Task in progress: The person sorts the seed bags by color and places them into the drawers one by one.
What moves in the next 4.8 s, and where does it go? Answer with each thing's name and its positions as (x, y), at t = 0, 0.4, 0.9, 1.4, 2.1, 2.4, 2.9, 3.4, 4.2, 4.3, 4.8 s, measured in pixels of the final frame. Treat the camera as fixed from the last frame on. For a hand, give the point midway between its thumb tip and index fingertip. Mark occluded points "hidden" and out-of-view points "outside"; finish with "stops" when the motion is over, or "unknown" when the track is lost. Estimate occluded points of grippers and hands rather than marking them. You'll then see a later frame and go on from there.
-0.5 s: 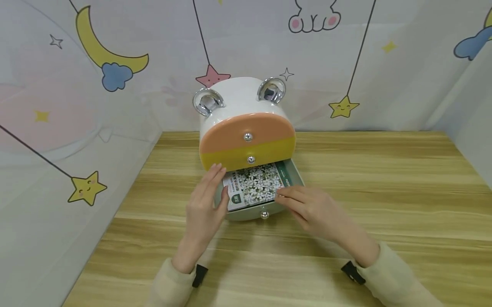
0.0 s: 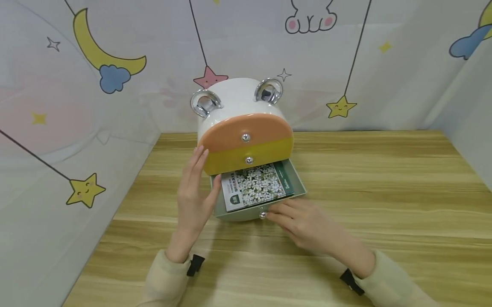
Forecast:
green drawer with silver knob: (261, 210) (261, 210) (261, 210) (260, 209) (260, 209) (259, 204) (258, 200) (256, 195) (254, 187) (254, 186) (253, 182)
green seed bag with white flowers: (256, 186) (256, 186) (256, 186) (256, 186) (255, 186) (255, 183) (255, 181) (254, 178) (253, 174) stops
left hand: (210, 164) (206, 152) (207, 142) (208, 137) (209, 138) unknown
right hand: (268, 217) (263, 220) (258, 220) (257, 218) (257, 217) (257, 213) (255, 207) (255, 202) (251, 195) (250, 194) (248, 190)

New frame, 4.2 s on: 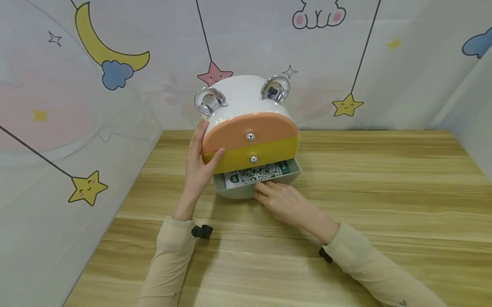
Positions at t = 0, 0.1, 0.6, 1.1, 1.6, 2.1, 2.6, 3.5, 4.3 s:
green drawer with silver knob: (258, 187) (258, 186) (257, 182) (255, 178) (255, 176) stops
right hand: (255, 195) (254, 194) (252, 190) (251, 187) (251, 186) (250, 184) (247, 182) (245, 182) (253, 183)

